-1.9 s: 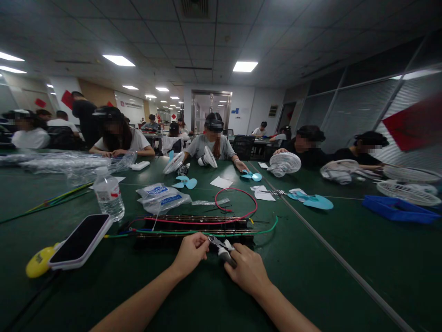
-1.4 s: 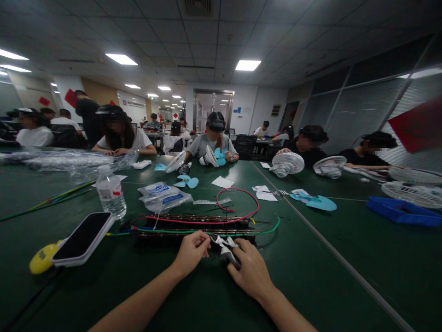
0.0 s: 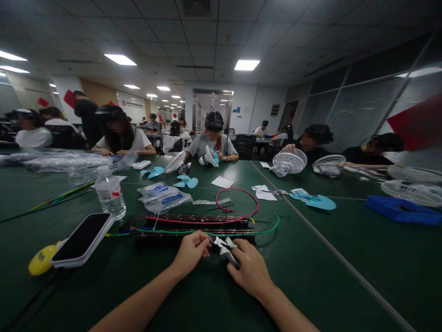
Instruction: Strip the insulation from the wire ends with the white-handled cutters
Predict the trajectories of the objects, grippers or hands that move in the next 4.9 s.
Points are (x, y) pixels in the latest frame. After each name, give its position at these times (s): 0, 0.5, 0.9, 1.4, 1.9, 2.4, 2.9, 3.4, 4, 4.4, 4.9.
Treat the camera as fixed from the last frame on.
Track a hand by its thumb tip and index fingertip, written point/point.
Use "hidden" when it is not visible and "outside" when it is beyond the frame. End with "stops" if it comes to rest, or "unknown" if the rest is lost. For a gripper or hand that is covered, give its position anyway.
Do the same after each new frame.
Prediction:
left hand: (211, 238)/(210, 241) (211, 238)/(212, 241) (211, 238)/(211, 242) (211, 239)/(211, 239) (210, 237)/(211, 240) (206, 234)/(207, 233) (209, 243)/(211, 242) (210, 240)/(215, 239) (212, 239)/(213, 243) stops

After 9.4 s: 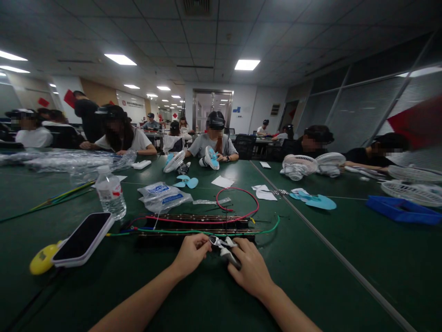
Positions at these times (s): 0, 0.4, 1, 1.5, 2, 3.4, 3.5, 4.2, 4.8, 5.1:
right hand: (233, 261)/(230, 253) (232, 260)/(230, 254) (230, 259)/(230, 246) (231, 258)/(231, 249) (232, 262)/(231, 247) (231, 261)/(231, 249) (231, 260)/(232, 249) (233, 262)/(231, 247) (233, 265)/(230, 242) (233, 264)/(230, 242)

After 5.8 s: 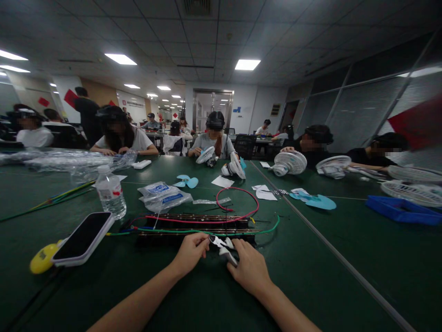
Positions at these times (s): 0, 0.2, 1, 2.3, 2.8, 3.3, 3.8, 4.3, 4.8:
right hand: (232, 261)/(230, 243) (232, 261)/(230, 245) (234, 264)/(229, 243) (234, 262)/(230, 244) (235, 263)/(230, 240) (235, 262)/(233, 251) (236, 262)/(234, 252) (236, 262)/(234, 253) (235, 262)/(233, 247)

